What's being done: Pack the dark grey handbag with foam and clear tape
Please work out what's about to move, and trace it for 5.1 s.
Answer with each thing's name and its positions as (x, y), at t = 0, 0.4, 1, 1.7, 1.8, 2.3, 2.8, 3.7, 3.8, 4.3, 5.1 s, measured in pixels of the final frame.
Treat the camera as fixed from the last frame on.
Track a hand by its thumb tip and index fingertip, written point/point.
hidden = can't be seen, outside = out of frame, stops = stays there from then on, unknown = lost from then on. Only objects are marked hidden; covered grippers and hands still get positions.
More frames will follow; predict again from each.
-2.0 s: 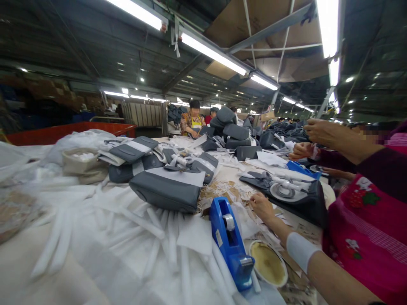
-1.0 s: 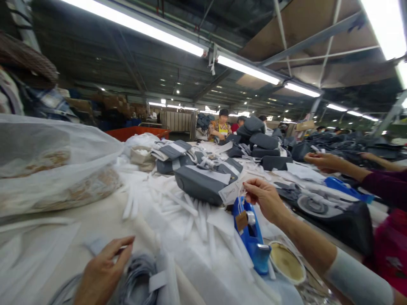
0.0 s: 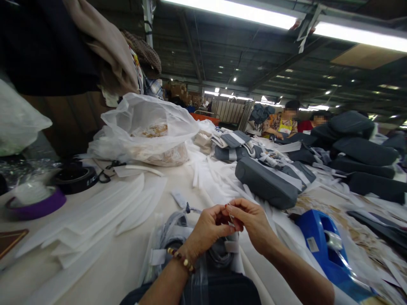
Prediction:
brown and white hang tags on string: (231, 220) (223, 222) (227, 230) (238, 234) (238, 234) (235, 225) (243, 230) (218, 214) (212, 214) hidden hidden
left hand: (238, 230)/(236, 219) (229, 222)/(229, 214) (222, 218)/(226, 214) (219, 212)/(221, 209) (218, 212)/(220, 208) (216, 210)/(219, 207) (221, 215)/(223, 209) (214, 209)/(215, 203) (210, 205)/(210, 200) (203, 224)/(207, 227) (201, 219)/(209, 220)
right hand: (226, 205)/(228, 210) (222, 205)/(219, 219) (226, 223)/(226, 205) (237, 218)/(234, 206) (239, 221)/(236, 208) (258, 219)/(252, 202) (265, 226)/(257, 208) (216, 211)/(221, 217) (212, 211)/(217, 218) (218, 195)/(222, 204) (203, 213)/(206, 216)

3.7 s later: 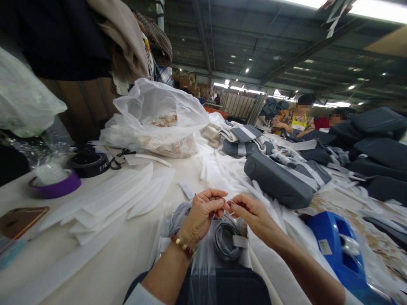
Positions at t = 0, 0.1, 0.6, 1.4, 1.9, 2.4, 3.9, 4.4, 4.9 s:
dark grey handbag: (203, 283) (203, 283) (203, 278) stops
brown and white hang tags on string: (229, 208) (223, 207) hidden hidden hidden hidden (206, 197) (209, 197) (213, 197)
left hand: (226, 202)/(225, 197) (221, 198)/(221, 193) (211, 216)/(215, 220) (209, 211)/(216, 213) (211, 207)/(215, 212) (211, 199)/(216, 204) (210, 196)/(211, 192) (206, 194)/(209, 199) (206, 195)/(209, 201)
right hand: (227, 204)/(231, 211) (223, 204)/(227, 212) (228, 188)/(232, 198) (211, 205)/(214, 208) (224, 207)/(217, 203) (210, 197)/(216, 203) (224, 202)/(213, 205) (216, 198)/(207, 196) (221, 196)/(217, 199)

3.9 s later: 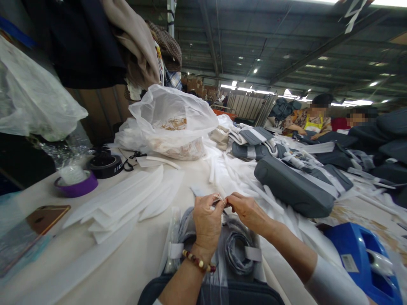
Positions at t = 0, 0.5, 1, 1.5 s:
left hand: (221, 201)/(222, 197) (217, 199)/(220, 205) (217, 200)/(220, 207) (215, 196)/(218, 202)
right hand: (235, 207)/(225, 210) (227, 204)/(218, 201) (233, 201)/(227, 204) (234, 211)/(225, 204)

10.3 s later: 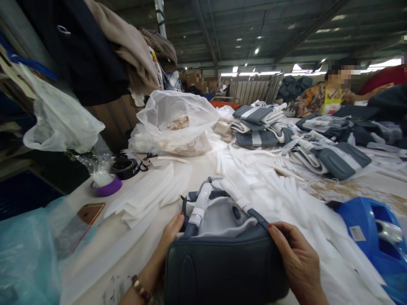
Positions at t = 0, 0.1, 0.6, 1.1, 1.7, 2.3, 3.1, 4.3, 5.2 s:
dark grey handbag: (224, 263) (225, 266) (226, 259) (224, 254) (230, 255) (224, 253) (227, 254) (221, 258) (217, 257)
left hand: (183, 213)/(186, 213) (176, 219)/(183, 217) (183, 232)/(187, 240) unknown
right hand: (271, 229)/(273, 230) (272, 232)/(268, 227) (265, 216)/(259, 214) (265, 223)/(261, 222) (265, 228)/(264, 230) (268, 234)/(269, 240) (276, 241)/(263, 240) (254, 244)/(256, 241) (240, 252)/(241, 231)

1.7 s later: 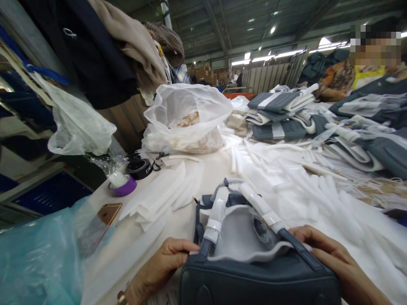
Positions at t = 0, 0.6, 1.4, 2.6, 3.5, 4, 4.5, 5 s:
dark grey handbag: (254, 280) (247, 277) (250, 278) (242, 280) (238, 277) (236, 270) (236, 275) (236, 277)
left hand: (196, 258)/(202, 254) (201, 232)/(201, 240) unknown
right hand: (300, 246)/(298, 247) (305, 255)/(306, 263) (320, 269)/(298, 264) (286, 268)/(287, 260) (267, 275)/(266, 244) (264, 266)/(261, 243) stops

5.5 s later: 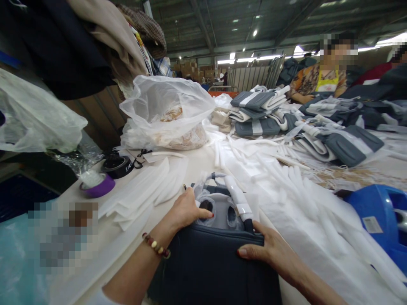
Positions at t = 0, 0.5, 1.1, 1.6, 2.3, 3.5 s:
dark grey handbag: (215, 260) (215, 261) (220, 268) (220, 260) (218, 263) (210, 257)
left hand: (213, 213)/(200, 198) (206, 227)/(196, 197) (222, 216)/(228, 216) (226, 215)/(231, 201) (216, 216)/(217, 212) (199, 198)/(196, 206)
right hand: (240, 248)/(239, 228) (238, 247)/(237, 231) (241, 250)/(239, 233) (248, 250)/(234, 234) (242, 240)/(252, 219) (227, 240)/(222, 231)

